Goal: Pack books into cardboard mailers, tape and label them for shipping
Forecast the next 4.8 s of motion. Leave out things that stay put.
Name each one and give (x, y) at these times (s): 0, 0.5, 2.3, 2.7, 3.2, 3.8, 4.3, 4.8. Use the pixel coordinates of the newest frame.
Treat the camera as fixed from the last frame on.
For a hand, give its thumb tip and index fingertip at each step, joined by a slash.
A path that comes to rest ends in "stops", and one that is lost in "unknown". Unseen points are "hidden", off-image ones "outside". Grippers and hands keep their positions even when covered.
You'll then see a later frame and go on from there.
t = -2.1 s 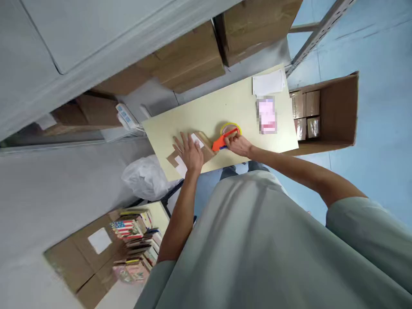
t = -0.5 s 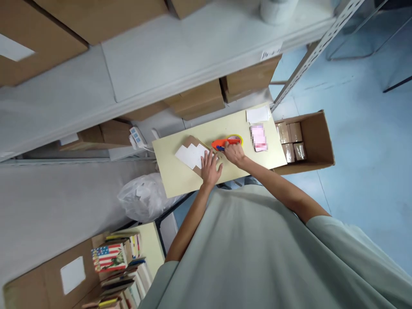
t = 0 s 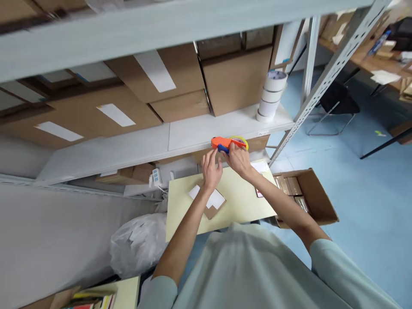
orange and blue tape dispenser: (229, 145) (222, 128) stops
small cardboard mailer: (208, 200) (208, 200) (228, 204) (228, 204) (225, 208) (220, 199) (225, 185) (226, 184)
left hand: (219, 159)/(218, 148) (197, 148)/(199, 137) (216, 205)/(217, 209) (223, 204)/(210, 200) (215, 207)/(215, 208) (208, 205)/(210, 199) (217, 204)/(213, 197) unknown
right hand: (223, 151)/(230, 148) (218, 133)/(222, 129) unknown

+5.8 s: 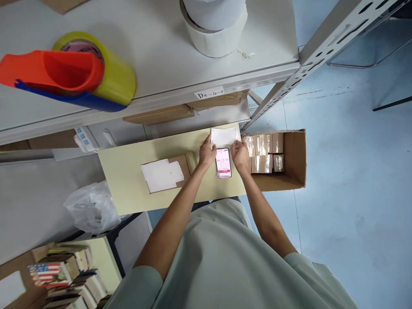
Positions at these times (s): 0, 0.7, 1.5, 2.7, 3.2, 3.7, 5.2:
white shipping label: (224, 136) (224, 136) (215, 137) (198, 137) (198, 137) (183, 131) (194, 236)
left hand: (214, 144)/(213, 134) (215, 139)/(214, 141) (205, 132)/(201, 141) (187, 131)/(187, 139) (189, 135)/(189, 143) (175, 128)/(175, 138) (169, 233)/(176, 216)
right hand: (233, 144)/(233, 143) (236, 139)/(237, 138) (204, 147)/(205, 145) (210, 130)/(212, 138) (209, 133)/(213, 139) (209, 134)/(213, 138) (213, 223)/(220, 219)

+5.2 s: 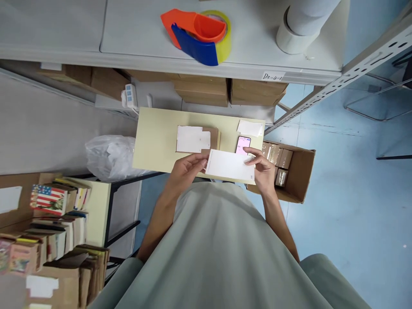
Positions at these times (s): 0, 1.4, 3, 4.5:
white shipping label: (230, 166) (216, 174) (109, 170) (202, 164)
left hand: (209, 161)/(211, 158) (203, 173)/(205, 175) (62, 128)/(72, 128) (184, 162)/(186, 164)
right hand: (244, 164)/(247, 168) (231, 172)/(215, 171) (104, 176)/(118, 180) (220, 166)/(222, 166)

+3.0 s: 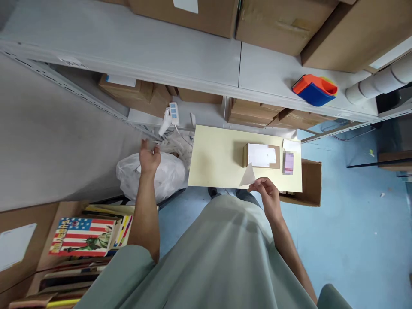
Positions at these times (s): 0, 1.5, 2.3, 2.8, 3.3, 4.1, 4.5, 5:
white shipping label: (248, 177) (296, 170) (293, 166) (278, 158) (264, 155) (262, 155) stops
left hand: (164, 142)/(165, 142) (286, 168)/(278, 171) (286, 165)/(278, 169) (270, 157)/(261, 160) (254, 151)/(252, 154) (250, 152)/(249, 154) stops
right hand: (257, 180)/(256, 185) (305, 171)/(299, 172) (300, 169)/(296, 174) (284, 160)/(283, 165) (272, 155)/(271, 159) (270, 159)/(271, 161) (264, 157)/(264, 159) (255, 155)/(256, 155)

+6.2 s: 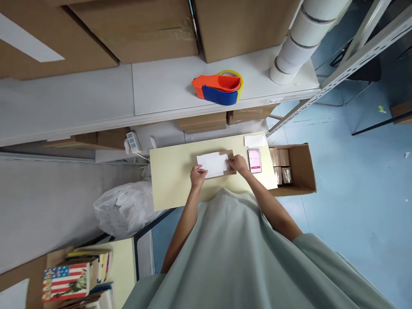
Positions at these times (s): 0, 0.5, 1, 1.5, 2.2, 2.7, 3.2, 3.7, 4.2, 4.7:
small cardboard mailer: (216, 164) (216, 164) (218, 167) (230, 184) (264, 216) (287, 210) (314, 187) (306, 170) (290, 167) (282, 154)
white shipping label: (215, 167) (215, 167) (217, 170) (229, 187) (260, 207) (283, 202) (317, 179) (312, 166) hidden hidden
left hand: (207, 171)/(202, 166) (207, 172)/(201, 168) (206, 177)/(196, 177) (221, 193)/(219, 196) (249, 223)/(247, 220) (278, 220)/(273, 217) (306, 188)/(301, 183) (305, 169)/(302, 162) (291, 166)/(291, 159) (283, 154)/(281, 148)
right hand: (227, 161)/(228, 166) (213, 168)/(216, 173) (232, 164)/(236, 164) (249, 182)/(245, 181) (281, 212)/(276, 208) (300, 206)/(297, 207) (327, 192)/(321, 194) (312, 181)/(308, 179) (295, 175)/(290, 175) unknown

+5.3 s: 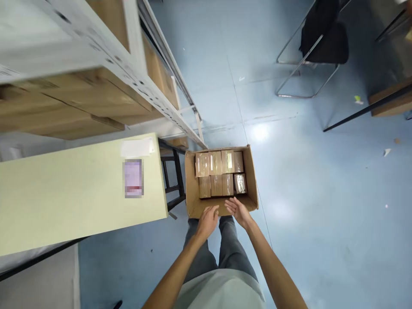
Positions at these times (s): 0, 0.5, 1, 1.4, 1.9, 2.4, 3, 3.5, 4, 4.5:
left hand: (219, 211)/(221, 206) (165, 277)/(177, 269) outside outside unknown
right hand: (234, 197)/(229, 198) (197, 264)/(196, 239) outside unknown

